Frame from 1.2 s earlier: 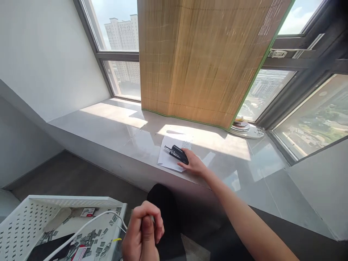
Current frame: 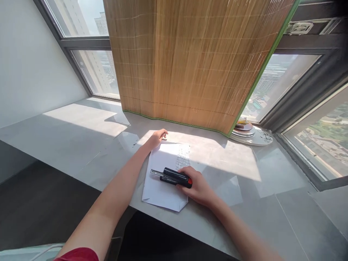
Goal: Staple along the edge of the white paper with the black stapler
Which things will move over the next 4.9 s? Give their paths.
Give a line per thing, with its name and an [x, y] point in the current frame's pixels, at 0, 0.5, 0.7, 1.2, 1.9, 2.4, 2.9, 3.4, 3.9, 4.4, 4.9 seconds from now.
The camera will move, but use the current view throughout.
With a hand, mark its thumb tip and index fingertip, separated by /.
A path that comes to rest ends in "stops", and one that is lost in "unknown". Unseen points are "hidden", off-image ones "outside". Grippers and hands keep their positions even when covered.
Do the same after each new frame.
left hand: [164, 135]/[168, 135] [166, 138]/[169, 137] [166, 139]/[168, 136] [161, 135]/[160, 136] [162, 135]/[163, 136] [165, 139]/[165, 138] unknown

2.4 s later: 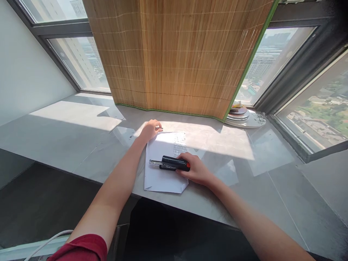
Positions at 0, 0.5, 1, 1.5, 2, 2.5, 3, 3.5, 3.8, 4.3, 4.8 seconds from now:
black stapler: [174, 164] [173, 162] [175, 162] [175, 162] [174, 163] [175, 163] [173, 163] [173, 164] [181, 165] [168, 167] [167, 167]
white paper sheets: [166, 162] [166, 162] [166, 162] [166, 162] [166, 162] [166, 162] [166, 162] [166, 162] [166, 162] [166, 162] [158, 166]
right hand: [180, 170]/[178, 164] [178, 170]/[175, 161] [179, 171]/[176, 159] [179, 170]/[176, 161] [179, 171]/[176, 161] [178, 171]/[177, 162] [177, 171]/[175, 164] [175, 170]/[176, 166] [183, 172]/[185, 169] [170, 171]/[169, 166] [157, 154]/[156, 154]

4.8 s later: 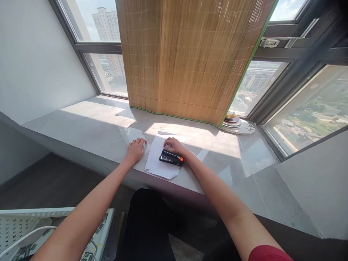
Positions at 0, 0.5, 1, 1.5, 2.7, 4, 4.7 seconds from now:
black stapler: [171, 158] [171, 158] [199, 165] [194, 165] stops
white paper sheets: [164, 157] [192, 165] [193, 166] [190, 166] stops
strip of staples: hidden hidden hidden hidden [162, 158] hidden [228, 142]
left hand: [142, 146]/[146, 144] [160, 153]/[166, 150] [188, 172]/[187, 161] [171, 150]/[176, 150] [157, 150]/[163, 147] [166, 150]/[167, 150] [166, 135]/[166, 134]
right hand: [164, 148]/[164, 148] [191, 156]/[190, 157] [201, 171]/[199, 163] [205, 163]/[198, 160] [194, 168]/[197, 164] [227, 140]/[228, 137] [228, 153]/[227, 156]

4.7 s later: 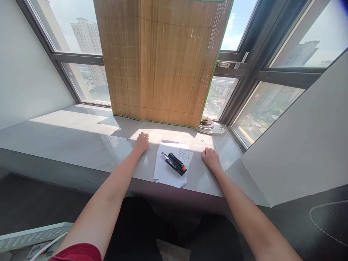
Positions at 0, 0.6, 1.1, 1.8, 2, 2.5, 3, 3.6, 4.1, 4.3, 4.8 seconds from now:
left hand: [150, 140]/[150, 139] [152, 147]/[151, 149] [157, 156]/[159, 153] [162, 163]/[162, 161] [162, 163]/[164, 162] [163, 163]/[165, 162] [163, 163]/[165, 162] [163, 163]/[166, 162] stops
right hand: [205, 152]/[204, 154] [205, 152]/[204, 154] [178, 165]/[178, 158] [177, 168]/[175, 161] [177, 168]/[175, 161] [177, 168]/[175, 161] [177, 168]/[175, 161] [180, 165]/[179, 159] stops

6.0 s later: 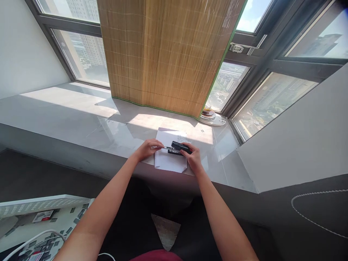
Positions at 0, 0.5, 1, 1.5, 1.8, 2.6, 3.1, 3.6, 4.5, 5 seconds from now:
black stapler: [180, 149] [169, 151] [201, 154] [195, 153] [196, 154] [199, 151] [194, 149] [193, 150] [197, 150] [189, 143]
left hand: [162, 148]/[165, 149] [161, 151]/[162, 141] [164, 151]/[166, 147] [171, 153]/[172, 151] [189, 170]/[190, 159] [194, 176]/[195, 163] [190, 171]/[188, 161] [191, 175]/[188, 160] [190, 173]/[188, 160] [156, 141]/[156, 136]
right hand: [180, 150]/[180, 145] [168, 152]/[167, 147] [201, 156]/[201, 150] [194, 154]/[192, 146] [196, 154]/[191, 146] [193, 150]/[189, 145] [188, 150]/[185, 144] [187, 150]/[184, 144] [194, 150]/[193, 143] [189, 145]/[190, 145]

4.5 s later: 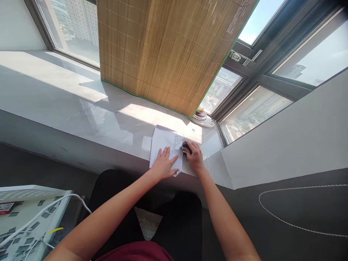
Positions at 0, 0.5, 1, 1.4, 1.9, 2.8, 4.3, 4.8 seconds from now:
black stapler: [186, 148] [180, 140] [179, 142] [182, 145] stops
white paper sheets: [167, 149] [168, 147] [186, 151] [189, 151] [184, 147] [134, 135] [168, 147] [168, 147]
left hand: [179, 169]/[178, 156] [148, 135]/[148, 130] [136, 131]/[135, 126] [108, 124]/[111, 119] [101, 122]/[103, 118] [102, 122]/[103, 119] [155, 143]/[157, 137] [155, 143]/[157, 137]
right hand: [185, 147]/[184, 141] [180, 142]/[182, 142] [180, 145]/[181, 144] [195, 139]/[194, 137] [185, 133]/[187, 129] [140, 119]/[146, 113] unknown

